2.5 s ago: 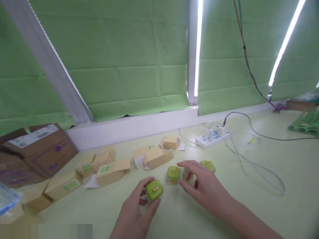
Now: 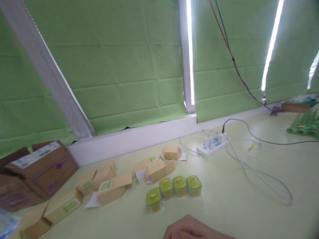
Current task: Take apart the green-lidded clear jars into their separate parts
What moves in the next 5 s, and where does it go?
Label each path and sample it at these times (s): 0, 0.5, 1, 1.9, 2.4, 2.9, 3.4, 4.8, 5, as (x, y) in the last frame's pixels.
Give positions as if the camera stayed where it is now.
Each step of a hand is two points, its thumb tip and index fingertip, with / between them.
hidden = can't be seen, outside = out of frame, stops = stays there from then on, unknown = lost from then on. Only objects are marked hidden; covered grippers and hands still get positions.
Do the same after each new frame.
green jar lid: (194, 182) (194, 182) (194, 183) (183, 207) (189, 205) (190, 194) (185, 200) (187, 206) (189, 205)
clear jar body: (195, 191) (195, 192) (195, 192) (173, 211) (178, 221) (182, 221) (185, 230) stops
white rounded insert: hidden hidden hidden hidden (179, 215) (183, 201) (175, 204) (175, 213) (166, 213)
yellow ring handle: (193, 179) (193, 179) (194, 179) (189, 200) (190, 197) hidden hidden hidden hidden

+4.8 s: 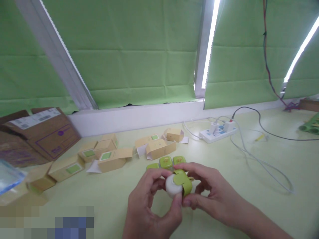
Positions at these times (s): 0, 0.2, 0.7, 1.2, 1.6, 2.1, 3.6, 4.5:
green jar lid: (183, 182) (186, 182) (182, 183) (179, 193) (179, 193) (180, 193) (199, 176) (199, 187)
white rounded insert: (173, 186) (165, 185) (157, 199) (159, 204) (160, 204) (164, 205) (164, 207) hidden
yellow ring handle: hidden hidden hidden (186, 181) hidden hidden (167, 199) hidden
left hand: (176, 193)/(173, 178) (162, 182)/(164, 170) (173, 180)/(170, 176) (172, 193)/(180, 196) (170, 195)/(178, 196) (174, 194)/(180, 197) (169, 199)/(176, 206) (171, 205)/(178, 196)
right hand: (180, 205)/(173, 170) (183, 200)/(178, 168) (183, 204)/(175, 168) (178, 226)/(172, 180) (177, 225)/(173, 181) (180, 226)/(174, 180) (198, 189)/(195, 170) (196, 203)/(186, 174)

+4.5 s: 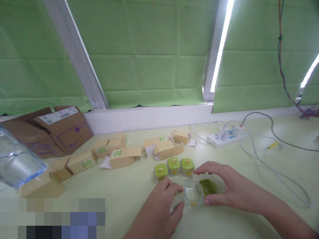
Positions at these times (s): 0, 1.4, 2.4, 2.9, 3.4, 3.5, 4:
green jar lid: (161, 171) (176, 171) (198, 192) (209, 179) (209, 175) (206, 176) (194, 184)
clear jar body: (160, 179) (171, 179) (176, 183) (179, 185) (187, 197) (189, 200) (199, 198)
pink rounded insert: hidden hidden (187, 193) (200, 182) (200, 176) (196, 177) (185, 185)
yellow ring handle: (161, 169) (181, 171) hidden hidden hidden hidden hidden
left hand: (179, 205)/(186, 196) (172, 182)/(173, 160) unknown
right hand: (204, 205)/(194, 175) (202, 178)/(199, 178) (205, 180)/(215, 198) (214, 167)/(220, 193) (213, 164)/(215, 188) (210, 166)/(213, 191) (201, 178)/(208, 198)

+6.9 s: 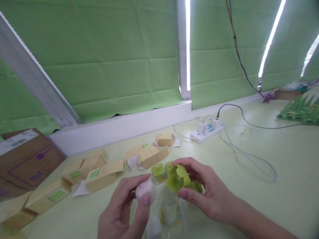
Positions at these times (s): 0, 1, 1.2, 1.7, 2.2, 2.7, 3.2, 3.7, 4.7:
green jar lid: (178, 179) (173, 184) (172, 188) (171, 205) (170, 207) (171, 209) (175, 200) (174, 209) (179, 184)
pink rounded insert: (146, 193) (147, 200) (149, 203) stops
yellow ring handle: hidden hidden hidden (181, 201) (180, 199) (181, 202) hidden hidden (139, 187)
left hand: (147, 190)/(149, 181) (151, 191)/(152, 182) (153, 193)/(154, 186) (160, 207)/(170, 203) (159, 211)/(169, 205) (158, 213)/(168, 209) (160, 205)/(168, 199) (160, 212)/(171, 209) (136, 191)/(138, 191)
right hand: (177, 194)/(172, 168) (174, 199)/(167, 169) (172, 208)/(165, 174) outside/(162, 193) outside/(160, 196) outside/(161, 199) (176, 237)/(166, 188) outside/(164, 200) (179, 205)/(174, 172)

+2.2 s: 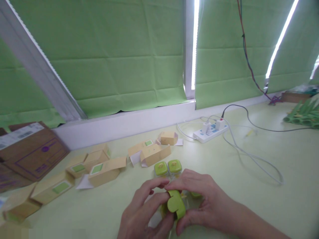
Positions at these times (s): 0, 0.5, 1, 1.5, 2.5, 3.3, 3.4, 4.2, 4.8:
green jar lid: (174, 204) (175, 206) (179, 197) (178, 207) (184, 182) (183, 175) (188, 172) (202, 229) (197, 218)
yellow ring handle: (184, 197) (184, 200) hidden hidden (142, 183) (143, 191) (145, 189) hidden hidden
left hand: (162, 208)/(172, 203) (160, 210)/(171, 206) (163, 202)/(171, 196) (163, 209)/(174, 206) (139, 186)/(142, 187) (144, 188)/(148, 193) (144, 187)/(149, 192) (140, 185)/(147, 189) (143, 178)/(144, 173)
right hand: outside/(164, 193) outside/(165, 196) (179, 234)/(170, 186) outside/(168, 197) (183, 203)/(178, 170) (182, 185)/(176, 164) (185, 179)/(178, 161) (204, 222)/(193, 224) (186, 201)/(195, 202)

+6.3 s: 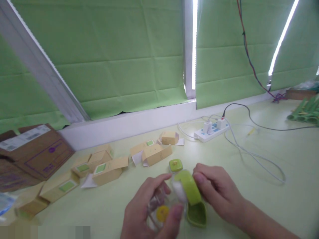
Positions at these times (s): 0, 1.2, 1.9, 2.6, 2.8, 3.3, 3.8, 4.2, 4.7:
green jar lid: (188, 187) (180, 177) (180, 186) (179, 188) (179, 189) (178, 188) (182, 181) (181, 179) (181, 191)
white rounded insert: (179, 191) (173, 181) (171, 192) (172, 194) (170, 196) (156, 187) (157, 179) (160, 183) hidden
right hand: (192, 176)/(203, 195) (186, 170)/(192, 189) (176, 194)/(167, 176) (179, 188)/(163, 186) (176, 203)/(164, 183) (178, 209)/(171, 176) (179, 195)/(176, 165) (177, 198)/(174, 169) (177, 222)/(173, 181)

